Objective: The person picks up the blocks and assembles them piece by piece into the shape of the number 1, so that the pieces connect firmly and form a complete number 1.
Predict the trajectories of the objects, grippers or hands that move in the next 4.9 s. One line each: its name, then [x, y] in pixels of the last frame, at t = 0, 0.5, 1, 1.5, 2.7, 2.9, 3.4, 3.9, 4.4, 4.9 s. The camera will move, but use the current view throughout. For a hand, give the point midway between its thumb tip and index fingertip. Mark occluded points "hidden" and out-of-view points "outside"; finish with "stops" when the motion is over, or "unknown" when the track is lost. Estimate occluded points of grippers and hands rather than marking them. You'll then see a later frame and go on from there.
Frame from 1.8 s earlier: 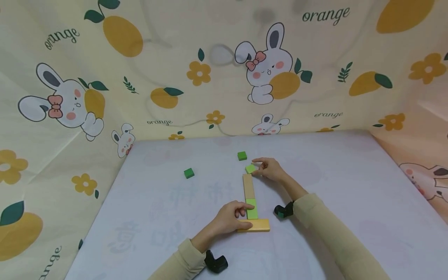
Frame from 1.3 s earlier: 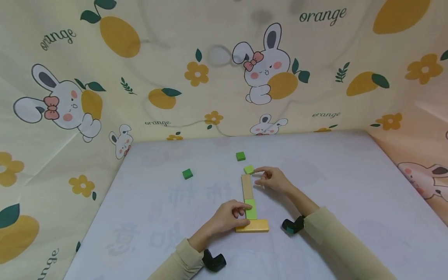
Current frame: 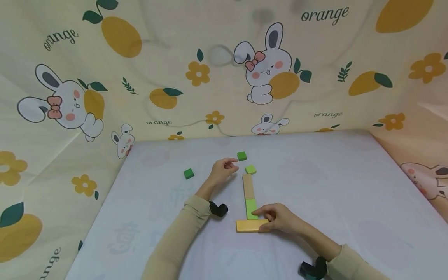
medium green square block: [242, 156] [242, 156] [242, 156] [242, 156] [240, 157] [240, 160] [241, 168] stops
left hand: [242, 165] [243, 158] [244, 156] [244, 157] [244, 159] [243, 162] [243, 169] stops

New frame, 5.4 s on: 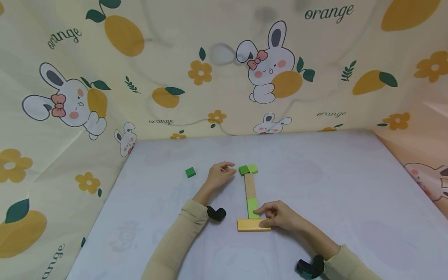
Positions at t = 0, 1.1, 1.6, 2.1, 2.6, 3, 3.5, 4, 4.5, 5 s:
dark green square block: [190, 172] [190, 172] [190, 172] [190, 172] [192, 172] [196, 171] [206, 170] [216, 171] [225, 172] [231, 171]
left hand: [239, 168] [198, 167] [195, 170] [194, 172] [196, 172] [200, 171] [210, 171] [221, 172] [230, 172] [236, 172]

